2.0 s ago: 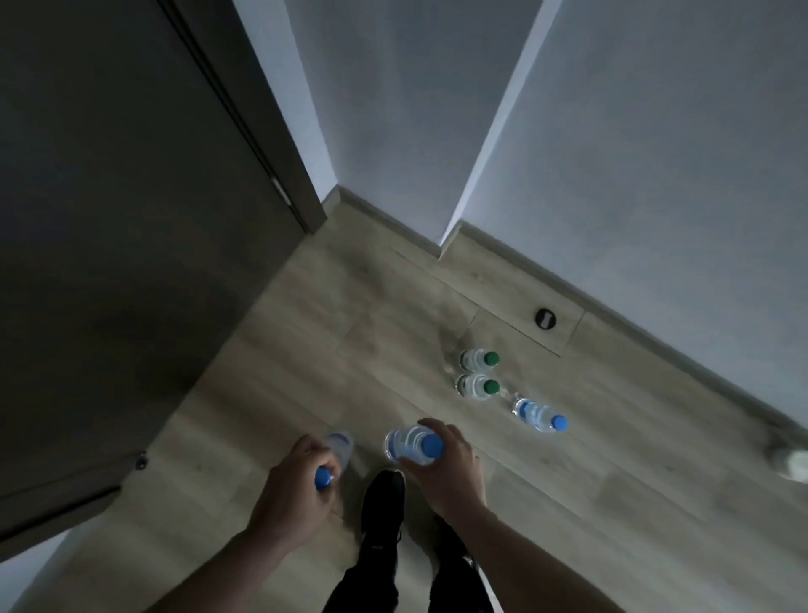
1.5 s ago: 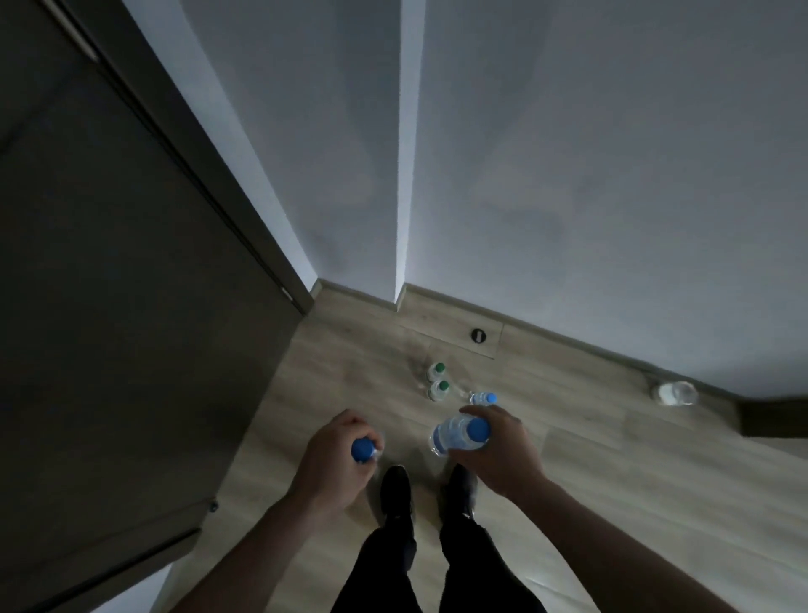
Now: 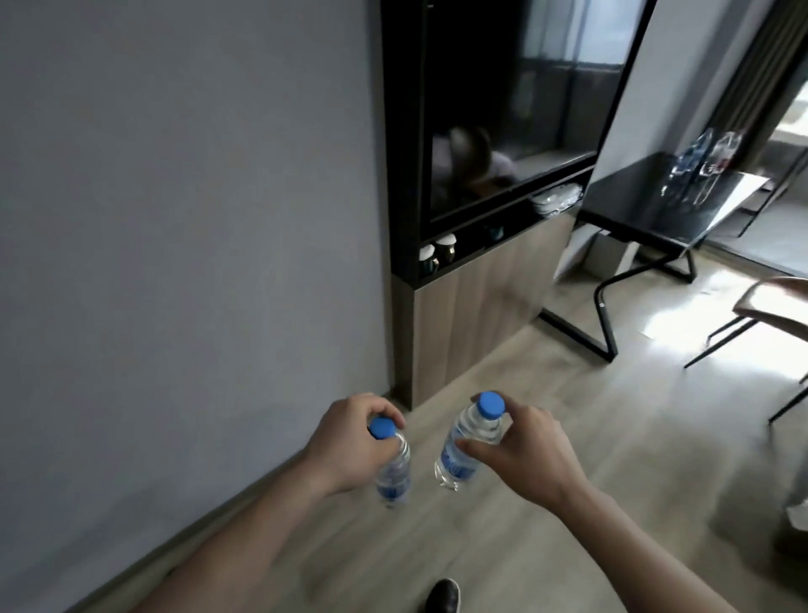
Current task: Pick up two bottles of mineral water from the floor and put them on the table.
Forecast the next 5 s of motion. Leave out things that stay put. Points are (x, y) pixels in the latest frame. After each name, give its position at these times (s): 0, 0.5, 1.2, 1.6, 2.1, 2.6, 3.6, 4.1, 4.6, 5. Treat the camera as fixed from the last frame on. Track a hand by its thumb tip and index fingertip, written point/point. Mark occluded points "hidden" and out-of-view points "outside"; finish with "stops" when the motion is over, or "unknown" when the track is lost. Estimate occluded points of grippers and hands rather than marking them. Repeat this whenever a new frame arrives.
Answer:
blue-capped water bottle: (390, 465) (524, 334) (678, 247) (691, 217) (724, 187) (755, 169) (711, 145) (694, 152) stops
blue-capped water bottle: (468, 441) (591, 345) (731, 254) (746, 223) (776, 198) (792, 181) (741, 147) (721, 150) (712, 148) (707, 151)
left hand: (397, 439)/(401, 431) (545, 308)/(550, 302) (702, 220)/(707, 212) (715, 191)/(721, 186) (747, 163)/(752, 158) (772, 147)/(777, 140) (723, 128)/(728, 122) (705, 136)/(709, 130) (703, 136)/(705, 130) (701, 137)/(701, 131)
right hand: (460, 444)/(474, 411) (592, 330)/(604, 311) (749, 233)/(755, 224) (762, 200)/(766, 191) (792, 177)/(796, 169) outside (754, 130)/(752, 125) (736, 133)/(729, 130) (725, 133)/(719, 129) (719, 137)/(712, 132)

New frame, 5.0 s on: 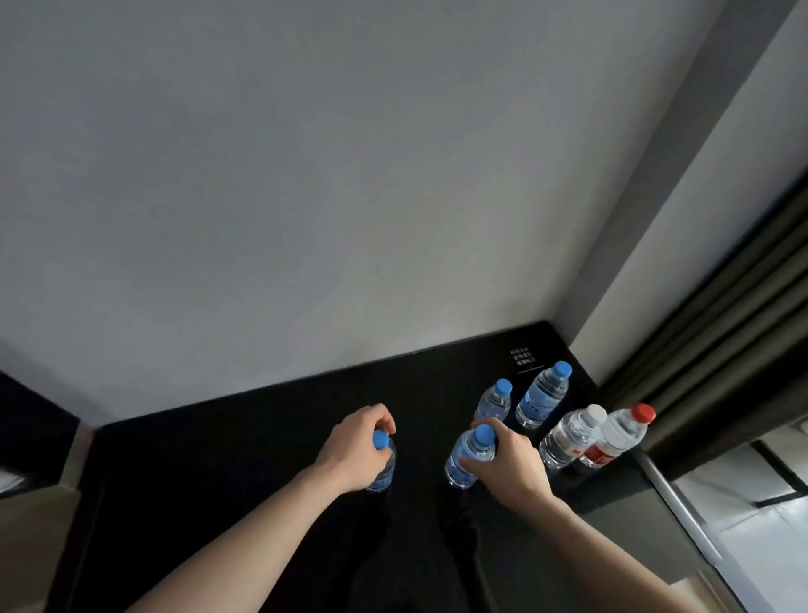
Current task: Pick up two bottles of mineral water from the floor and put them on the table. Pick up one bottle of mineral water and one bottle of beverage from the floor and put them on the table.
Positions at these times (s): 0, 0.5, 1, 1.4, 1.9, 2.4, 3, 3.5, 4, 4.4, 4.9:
blue-capped water bottle: (383, 464) (418, 468) (406, 468) (396, 476) (396, 476) hidden hidden hidden hidden hidden hidden
blue-capped water bottle: (468, 458) (496, 466) (492, 468) (490, 472) (490, 472) hidden hidden hidden hidden hidden hidden
left hand: (386, 447)/(392, 431) (427, 454)/(429, 440) (403, 477)/(409, 441) (323, 541)/(335, 487) outside outside unknown
right hand: (461, 462)/(472, 427) (494, 473)/(500, 444) (482, 469)/(493, 427) (415, 497)/(417, 458) outside/(177, 573) outside unknown

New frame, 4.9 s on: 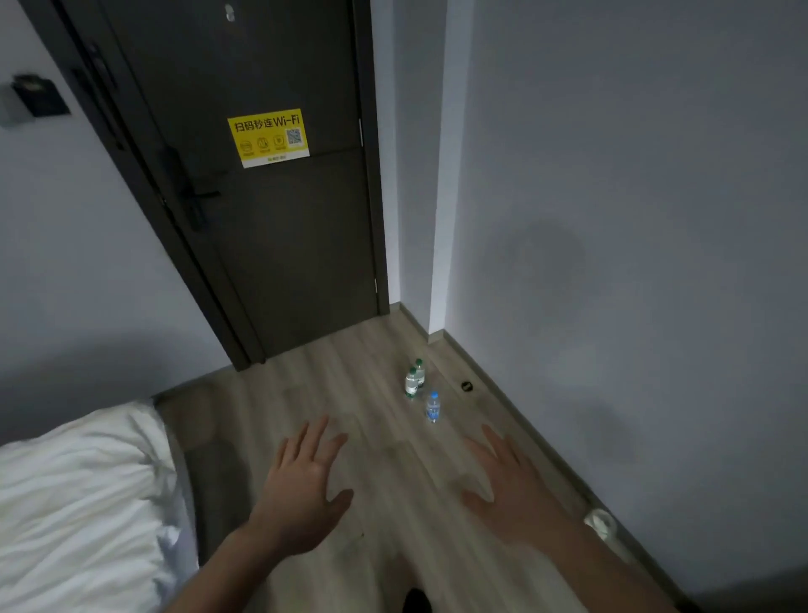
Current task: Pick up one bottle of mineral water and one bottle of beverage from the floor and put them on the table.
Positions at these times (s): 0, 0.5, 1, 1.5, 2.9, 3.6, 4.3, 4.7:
blue-capped water bottle: (433, 407) (433, 407) (433, 407) (433, 407) (423, 385) (407, 319) (388, 366) (377, 462)
green-capped bottle with white label: (412, 383) (412, 383) (412, 383) (412, 383) (402, 360) (392, 299) (393, 334) (396, 392)
left hand: (355, 490)/(347, 430) (357, 332)/(351, 310) (377, 291)/(375, 290) (401, 318)/(402, 315) (401, 346)/(404, 342) (390, 269)/(394, 268) (381, 298)/(385, 296) (386, 356)/(396, 358)
right hand: (457, 491)/(466, 435) (426, 337)/(438, 315) (425, 301)/(439, 282) (432, 314)/(443, 307) (421, 365)/(422, 363) (403, 289)/(406, 283) (375, 323)/(380, 318) (366, 415)/(372, 411)

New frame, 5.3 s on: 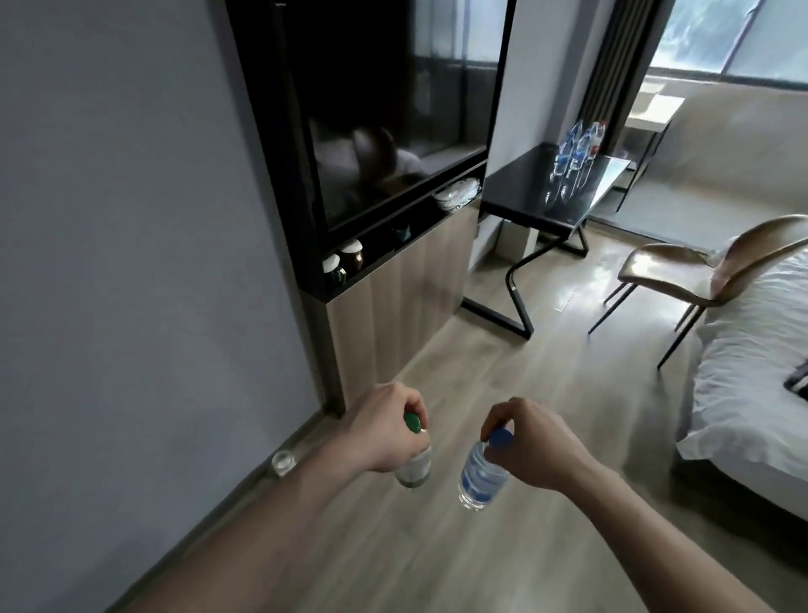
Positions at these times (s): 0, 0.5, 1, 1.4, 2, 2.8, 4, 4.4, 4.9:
blue-capped water bottle: (484, 473) (602, 341) (669, 255) (656, 206) (674, 169) (647, 142) (568, 121) (559, 132) (560, 136)
green-capped bottle with white label: (413, 455) (537, 333) (597, 260) (598, 215) (633, 173) (610, 151) (556, 138) (550, 147) (552, 151)
left hand: (422, 437)/(421, 426) (552, 312)/(552, 307) (609, 235)/(609, 231) (612, 194)/(608, 193) (643, 157)/(641, 156) (617, 137)/(615, 135) (560, 126)/(560, 125) (552, 134)/(552, 133) (555, 137)/(553, 136)
right hand: (492, 450)/(481, 446) (600, 322)/(594, 318) (663, 238)/(659, 235) (657, 193)/(654, 191) (673, 160)/(672, 158) (647, 133)/(644, 133) (566, 116)/(563, 116) (557, 126)/(554, 127) (559, 130)/(555, 131)

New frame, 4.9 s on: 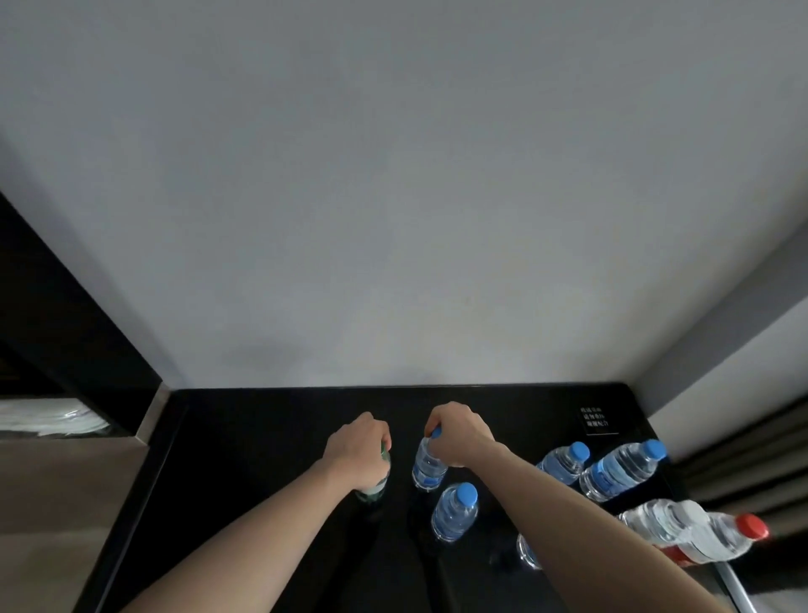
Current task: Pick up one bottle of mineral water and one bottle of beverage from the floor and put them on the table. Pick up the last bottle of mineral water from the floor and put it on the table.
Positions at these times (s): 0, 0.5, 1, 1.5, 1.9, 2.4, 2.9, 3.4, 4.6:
left hand: (385, 456)/(391, 446) (345, 497)/(344, 454) outside outside unknown
right hand: (434, 441)/(426, 435) (403, 455)/(394, 434) outside/(46, 612) outside outside unknown

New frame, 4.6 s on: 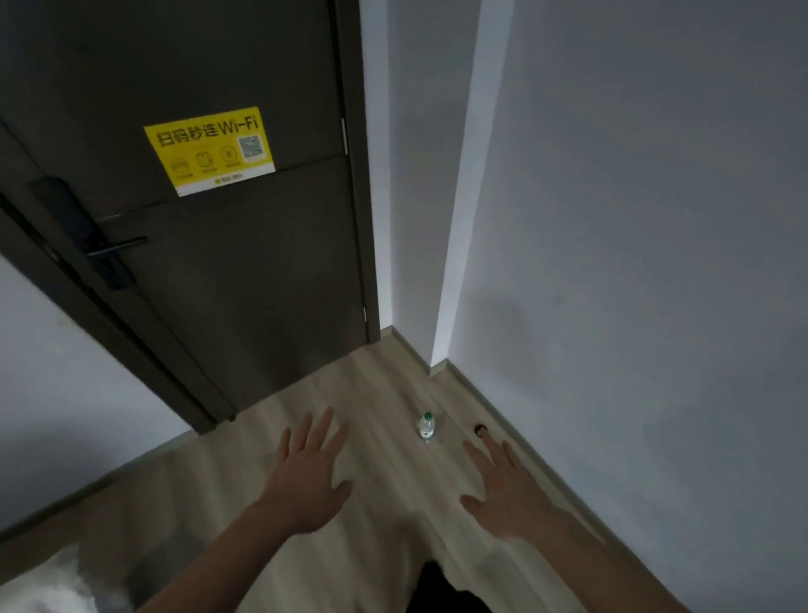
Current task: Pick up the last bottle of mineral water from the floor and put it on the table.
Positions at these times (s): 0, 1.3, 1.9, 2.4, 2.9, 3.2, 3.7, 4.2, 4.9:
green-capped bottle with white label: (427, 426) (427, 426) (416, 420) (427, 381) (480, 454) outside outside hidden hidden
left hand: (355, 476)/(346, 414) (381, 386)/(387, 365) (364, 405)/(372, 391) (391, 339)/(402, 336) (470, 388)/(496, 383) (539, 509)/(578, 492) outside unknown
right hand: (459, 492)/(467, 435) (416, 406)/(423, 394) (418, 410)/(417, 404) (430, 359)/(432, 356) (491, 433)/(493, 428) (568, 611)/(568, 590) outside unknown

